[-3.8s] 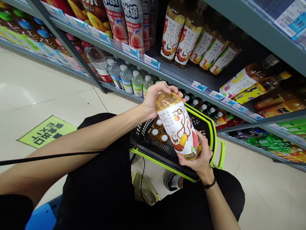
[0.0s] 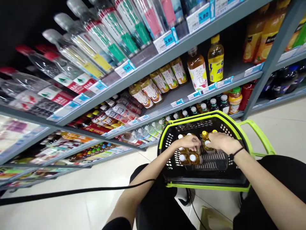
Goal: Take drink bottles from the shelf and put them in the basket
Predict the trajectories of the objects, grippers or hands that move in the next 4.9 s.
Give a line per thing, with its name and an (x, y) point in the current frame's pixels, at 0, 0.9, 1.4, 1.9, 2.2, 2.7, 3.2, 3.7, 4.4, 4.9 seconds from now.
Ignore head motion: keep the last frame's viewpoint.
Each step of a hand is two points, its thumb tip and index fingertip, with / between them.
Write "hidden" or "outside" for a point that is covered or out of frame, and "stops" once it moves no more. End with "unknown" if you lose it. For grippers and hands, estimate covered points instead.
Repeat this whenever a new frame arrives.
white-labeled peach tea bottle: (150, 91) (152, 90) (154, 88) (146, 91) (158, 112) (176, 141) (179, 142) (179, 143) (178, 144) (170, 147)
left hand: (199, 145)/(200, 145) (154, 84)/(143, 84) (159, 93)/(146, 89) (148, 91)/(138, 83) (144, 104)/(152, 97) (161, 122)/(170, 123) (161, 124)/(168, 118) (163, 125)/(169, 120) (157, 134)/(166, 121) (158, 135)/(164, 126)
right hand: (209, 145)/(210, 141) (201, 155)/(201, 152) unknown

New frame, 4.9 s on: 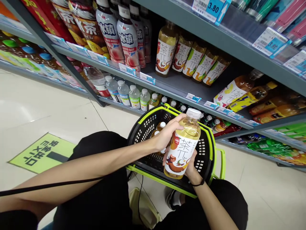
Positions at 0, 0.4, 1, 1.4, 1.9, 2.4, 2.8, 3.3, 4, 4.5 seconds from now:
left hand: (185, 127)/(194, 121) (184, 127)/(194, 119) (184, 126)/(193, 120) (184, 125)/(194, 118) (183, 125)/(193, 118) (183, 125)/(193, 117) (184, 126)/(193, 117) (184, 125)/(193, 118) (186, 119)/(196, 120) (184, 118)/(194, 119)

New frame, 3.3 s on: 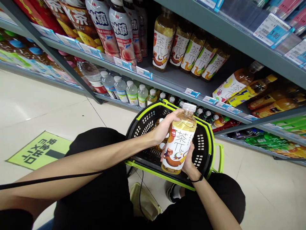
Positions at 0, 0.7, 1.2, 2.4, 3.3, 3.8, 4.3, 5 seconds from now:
white-labeled peach tea bottle: (179, 140) (179, 140) (178, 140) (178, 140) (180, 143) (182, 146) (182, 147) (176, 135)
left hand: (182, 119)/(192, 112) (184, 113)/(194, 114) (183, 112)/(193, 113) (185, 116)/(192, 114) (190, 127)/(199, 125) (190, 133)/(198, 130) (191, 135)/(199, 133) (175, 99)/(183, 108)
right hand: (190, 138)/(167, 140) (191, 140)/(167, 143) (190, 139)/(168, 142) (190, 141)/(174, 134) (191, 148)/(176, 132) (186, 152)/(173, 142) (181, 150)/(172, 143) (186, 139)/(163, 146)

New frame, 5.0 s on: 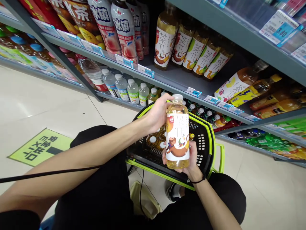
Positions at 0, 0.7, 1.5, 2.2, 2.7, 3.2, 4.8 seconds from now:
white-labeled peach tea bottle: (177, 134) (179, 125) (183, 127) (183, 127) (183, 129) (178, 133) (197, 161)
left hand: (177, 99)/(185, 107) (176, 93)/(179, 100) (178, 96)/(181, 98) (176, 96)/(185, 99) (176, 93)/(189, 98) (186, 122)/(184, 118) unknown
right hand: (187, 138)/(164, 145) (189, 145)/(185, 131) (186, 145)/(200, 136) (185, 148)/(202, 136) (202, 142)/(180, 140) (190, 140)/(180, 137) (202, 153)/(198, 152)

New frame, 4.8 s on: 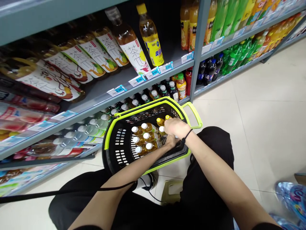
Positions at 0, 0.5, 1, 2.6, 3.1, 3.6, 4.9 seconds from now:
white-labeled peach tea bottle: (43, 78) (43, 78) (43, 78) (43, 82) (42, 88) (117, 114) (126, 131)
right hand: (165, 127)/(166, 127) (163, 128)/(166, 128) (158, 127)/(163, 126) (154, 127)/(158, 127) (156, 129)/(160, 129) (135, 105)/(128, 116) (122, 151)/(126, 137)

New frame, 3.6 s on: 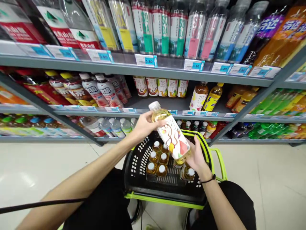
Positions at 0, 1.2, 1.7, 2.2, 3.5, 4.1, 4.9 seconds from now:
white-labeled peach tea bottle: (171, 133) (167, 148) (168, 157) (168, 159) (167, 159) (165, 152) (161, 144)
left hand: (166, 122)/(163, 114) (165, 145)/(165, 132) (162, 156)/(167, 132) (163, 162)/(166, 139) (162, 161)/(164, 140) (161, 139)/(161, 128) (156, 128)/(157, 125)
right hand: (192, 136)/(177, 138) (161, 166)/(166, 154) (175, 159)/(161, 159) (175, 161)/(160, 167) (174, 160)/(158, 169) (170, 147)/(155, 166) (164, 163)/(158, 155)

